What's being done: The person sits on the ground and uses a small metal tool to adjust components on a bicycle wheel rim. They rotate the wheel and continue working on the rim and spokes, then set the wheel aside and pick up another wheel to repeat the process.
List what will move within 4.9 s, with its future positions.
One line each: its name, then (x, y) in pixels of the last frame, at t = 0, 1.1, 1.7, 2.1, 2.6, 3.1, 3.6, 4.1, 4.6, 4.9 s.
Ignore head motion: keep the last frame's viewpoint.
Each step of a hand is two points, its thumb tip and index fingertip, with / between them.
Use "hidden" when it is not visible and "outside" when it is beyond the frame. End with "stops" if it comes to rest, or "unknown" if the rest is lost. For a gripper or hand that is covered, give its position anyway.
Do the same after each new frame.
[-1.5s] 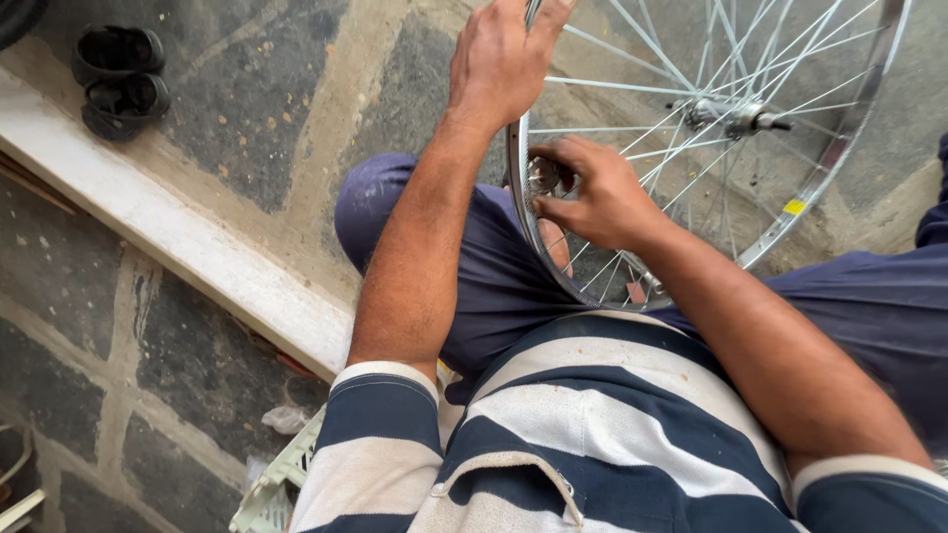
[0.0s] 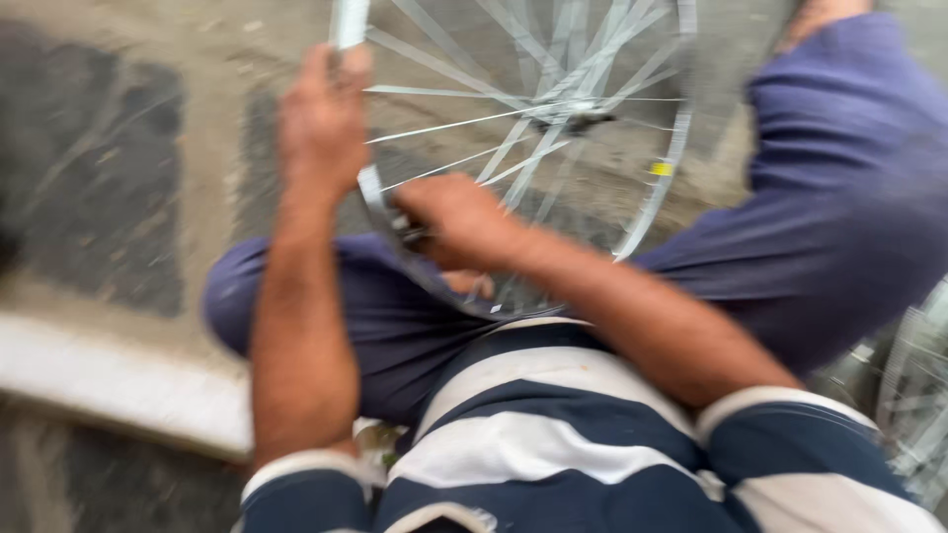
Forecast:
silver spoked bicycle wheel: (545, 116) (566, 106) (564, 110) (569, 106) (578, 110) (576, 108) (572, 110) (577, 107) (574, 110) (572, 102)
small round metal spoke wrench: (410, 230) (441, 210) (439, 215) (473, 227) (437, 201) (437, 199) (446, 201) (443, 198) stops
left hand: (356, 71)/(352, 38) (393, 46)/(382, 43) (392, 40)/(380, 53) (398, 52)/(384, 66) (394, 40)/(393, 85) (396, 47)/(396, 99) (396, 49)/(397, 99) (398, 47)/(396, 97) stops
right hand: (421, 248)/(404, 212) (437, 223)/(437, 195) (436, 235)/(430, 212) (467, 242)/(468, 229) (436, 198)/(431, 186) (439, 227)/(428, 198) (444, 218)/(450, 189) (441, 221)/(436, 191) (444, 223)/(445, 195) (443, 218)/(439, 191)

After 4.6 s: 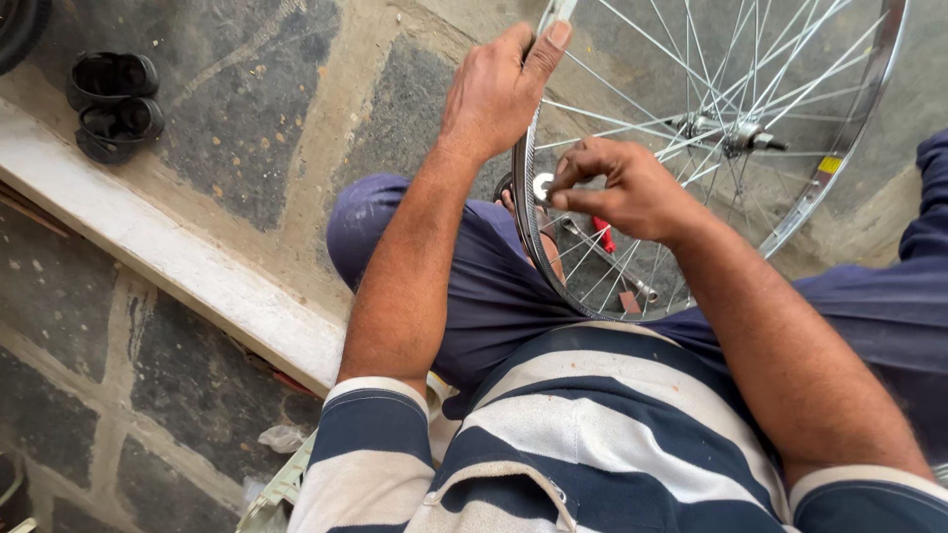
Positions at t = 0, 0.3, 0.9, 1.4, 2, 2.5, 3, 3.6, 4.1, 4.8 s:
small round metal spoke wrench: (545, 188) (549, 182) (550, 185) (574, 240) (546, 204) (547, 211) (550, 212) (538, 202) (540, 210) (574, 178)
left hand: (564, 33)/(534, 79) (566, 29)/(532, 75) (568, 22)/(537, 60) (555, 31)/(532, 39) (556, 23)/(535, 57) (556, 25)/(545, 37) (552, 23)/(541, 32) (550, 21)/(533, 55) (550, 25)/(534, 54) (561, 58)/(525, 96)
right hand: (543, 212)/(551, 186) (544, 207)/(547, 180) (546, 199)/(550, 172) (565, 254)/(567, 239) (550, 216)/(550, 201) (547, 230)/(553, 204) (540, 218)/(547, 193) (540, 229)/(548, 204) (531, 223)/(526, 186) (569, 208)/(575, 188)

